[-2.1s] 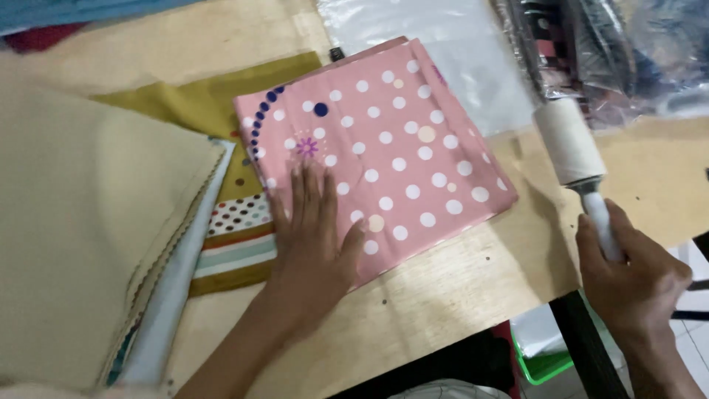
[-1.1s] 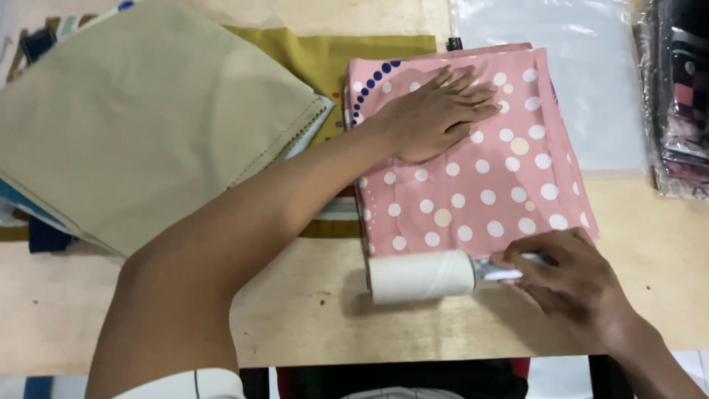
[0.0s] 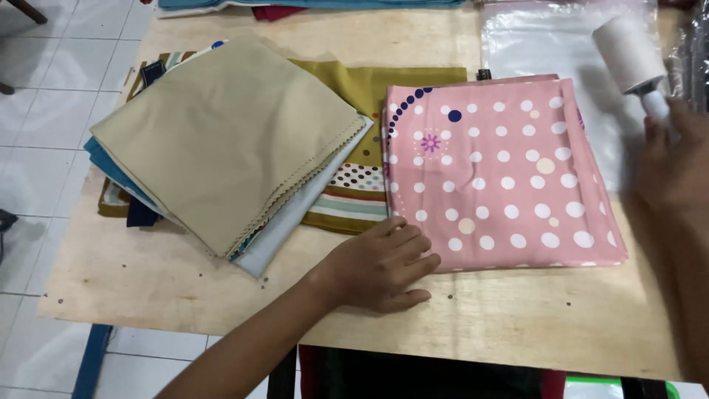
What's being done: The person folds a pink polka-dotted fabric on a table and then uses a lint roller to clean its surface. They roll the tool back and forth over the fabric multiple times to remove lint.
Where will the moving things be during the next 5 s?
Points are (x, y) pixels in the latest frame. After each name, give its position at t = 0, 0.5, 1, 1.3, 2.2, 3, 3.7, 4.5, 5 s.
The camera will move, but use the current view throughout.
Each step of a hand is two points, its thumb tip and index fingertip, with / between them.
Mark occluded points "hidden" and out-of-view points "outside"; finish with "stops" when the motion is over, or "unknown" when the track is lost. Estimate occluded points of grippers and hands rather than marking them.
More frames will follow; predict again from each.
pink polka-dot fabric: (496, 174) (496, 174) (496, 169) (496, 174) (565, 123) (495, 219) (495, 198) stops
white lint roller: (639, 73) (637, 84) (687, 91) (687, 91) (687, 91) (687, 91) (628, 83) (429, 157) (409, 44)
left hand: (434, 298)/(432, 266) (430, 254)/(436, 251) (441, 250)/(464, 241) (438, 260)/(453, 245) (454, 127)/(450, 105) (412, 115)/(407, 123) (443, 209)/(435, 149) (468, 291)/(498, 258) (465, 292)/(498, 255)
right hand: (656, 120)/(661, 100) (638, 132)/(665, 105) (519, 273)/(524, 243) (531, 250)/(545, 235) outside/(702, 133) (565, 118)/(561, 122) (616, 127)/(671, 129) (506, 194)/(494, 173) (476, 93)/(484, 79)

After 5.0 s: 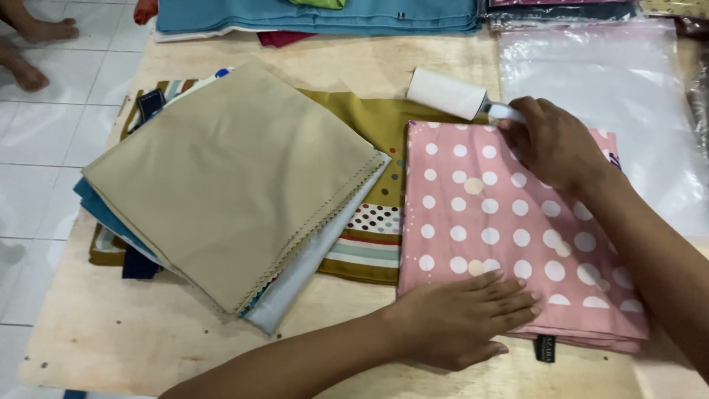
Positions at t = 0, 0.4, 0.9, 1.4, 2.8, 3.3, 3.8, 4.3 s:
white lint roller: (468, 101) (443, 206) (461, 148) (433, 126) (518, 141) (495, 167) (658, 126) (609, 190)
left hand: (503, 351)/(536, 309) (503, 351)/(534, 307) (504, 350)/(535, 309) (503, 351)/(535, 307) (509, 354)/(541, 312) (510, 349)/(541, 308) (506, 320)/(521, 256) (460, 175)/(441, 129)
right hand: (504, 129)/(511, 113) (508, 217)/(498, 190) (523, 174)/(518, 147) (494, 142)/(489, 119) (542, 172)/(537, 147) (523, 188)/(516, 160) (628, 174)/(631, 170) (550, 248)/(580, 206)

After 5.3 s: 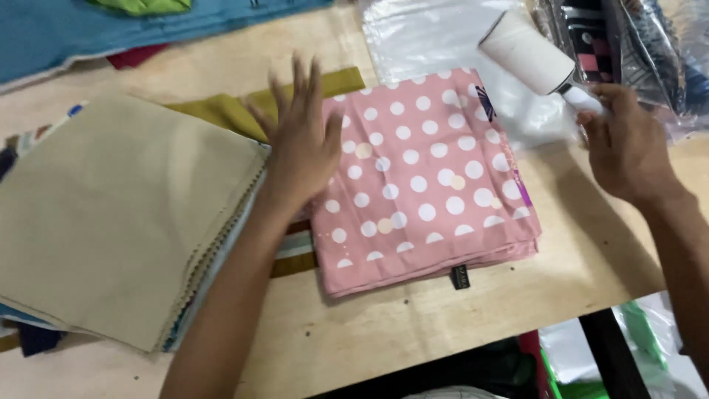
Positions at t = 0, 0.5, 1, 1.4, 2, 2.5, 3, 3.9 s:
white lint roller: (547, 71) (494, 163) (552, 203) (512, 196) (461, 149) (444, 263) (439, 215) (483, 248)
left hand: (344, 110)/(324, 64) (403, 99)/(426, 77) (459, 94)/(473, 65) (461, 108)/(477, 84) (333, 114)/(347, 79) (317, 138)/(328, 105) (399, 151)/(414, 121) (404, 150)/(417, 124)
right hand: (584, 115)/(596, 92) (539, 174)/(533, 148) (605, 224)/(593, 183) (554, 201)/(548, 180) (511, 165)/(504, 136) (497, 274)/(479, 243) (495, 228)/(482, 203) (526, 244)/(511, 222)

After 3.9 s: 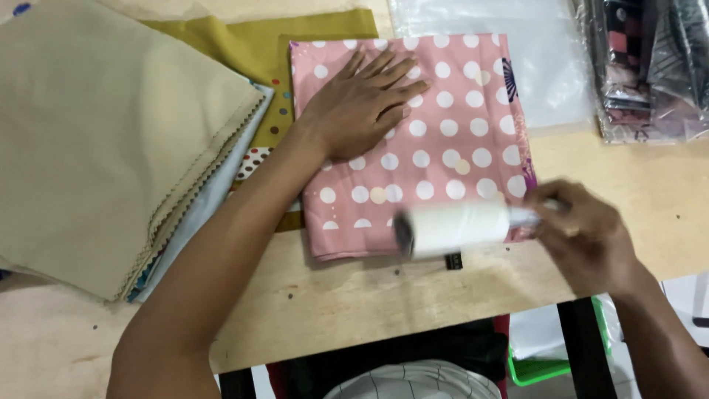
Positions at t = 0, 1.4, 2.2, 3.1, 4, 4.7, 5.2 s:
white lint roller: (480, 224) (465, 185) (374, 139) (374, 237) (388, 226) (422, 182) (467, 169)
left hand: (411, 108)/(429, 80) (412, 107)/(428, 79) (359, 73)/(370, 35) (356, 67)/(371, 29) (308, 163)/(318, 136) (307, 162)/(319, 135) (319, 134)/(337, 104)
right hand: (524, 224)/(514, 199) (510, 220)/(501, 184) (439, 158)/(422, 126) (441, 238)/(411, 212) (455, 240)/(430, 203) (480, 212)/(459, 176) (511, 208)/(504, 164)

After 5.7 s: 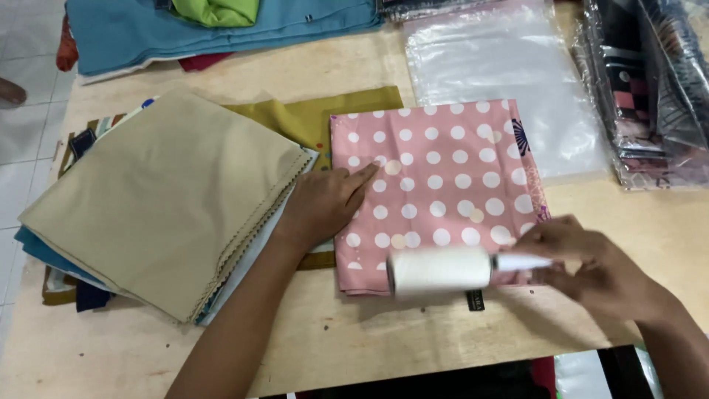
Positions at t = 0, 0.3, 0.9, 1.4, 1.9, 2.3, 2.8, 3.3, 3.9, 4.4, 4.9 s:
white lint roller: (468, 268) (456, 257) (449, 244) (459, 235) (472, 232) (514, 252) (518, 252) (563, 184) (533, 138) (553, 103) (574, 99)
left hand: (365, 187)/(377, 164) (365, 187)/(379, 161) (387, 177)/(399, 161) (379, 178)/(396, 162) (382, 178)/(398, 164) (384, 182)/(399, 162) (439, 231)/(417, 173) (440, 231)/(419, 173) (386, 153)/(365, 99) (381, 152)/(357, 115) (378, 151)/(355, 112)
right hand: (530, 278)/(506, 251) (517, 281)/(493, 246) (511, 266)/(489, 235) (515, 264)/(495, 230) (528, 262)/(508, 231) (582, 280)/(565, 249) (572, 309)/(576, 265) (584, 251)/(597, 218) (551, 196)/(562, 166) (556, 165)/(570, 137) (578, 154)/(591, 135)

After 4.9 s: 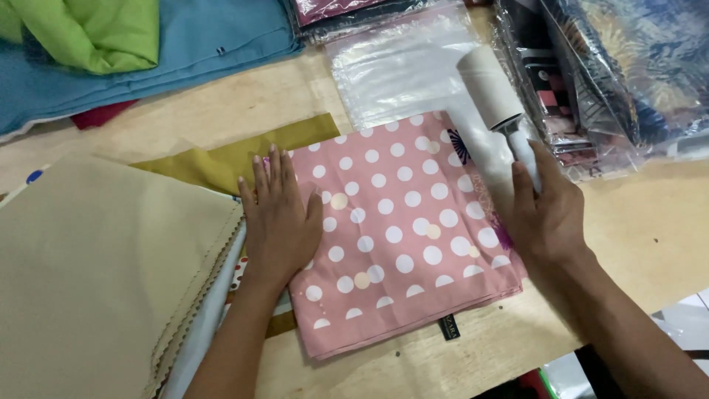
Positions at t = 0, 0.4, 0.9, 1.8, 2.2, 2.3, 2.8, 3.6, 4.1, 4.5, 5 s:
white lint roller: (501, 111) (481, 126) (479, 128) (450, 193) (467, 217) (469, 224) (448, 157) (514, 131) (445, 147) (461, 123) (342, 222)
left hand: (315, 191)/(283, 151) (318, 192)/(286, 155) (316, 192)/(283, 152) (317, 192)/(282, 151) (318, 191)/(284, 150) (320, 190)/(286, 150) (319, 195)/(285, 155) (316, 192)/(282, 151) (314, 193)/(280, 152) (282, 175)/(262, 144) (297, 195)/(283, 177)
right hand: (514, 166)/(523, 143) (498, 169)/(505, 145) (501, 169)/(504, 146) (489, 242)/(488, 202) (505, 277)/(511, 234) (504, 278)/(509, 237) (484, 213)/(493, 183) (521, 194)/(529, 169) (476, 193)/(487, 169) (498, 174)/(501, 149) (410, 233)/(382, 205)

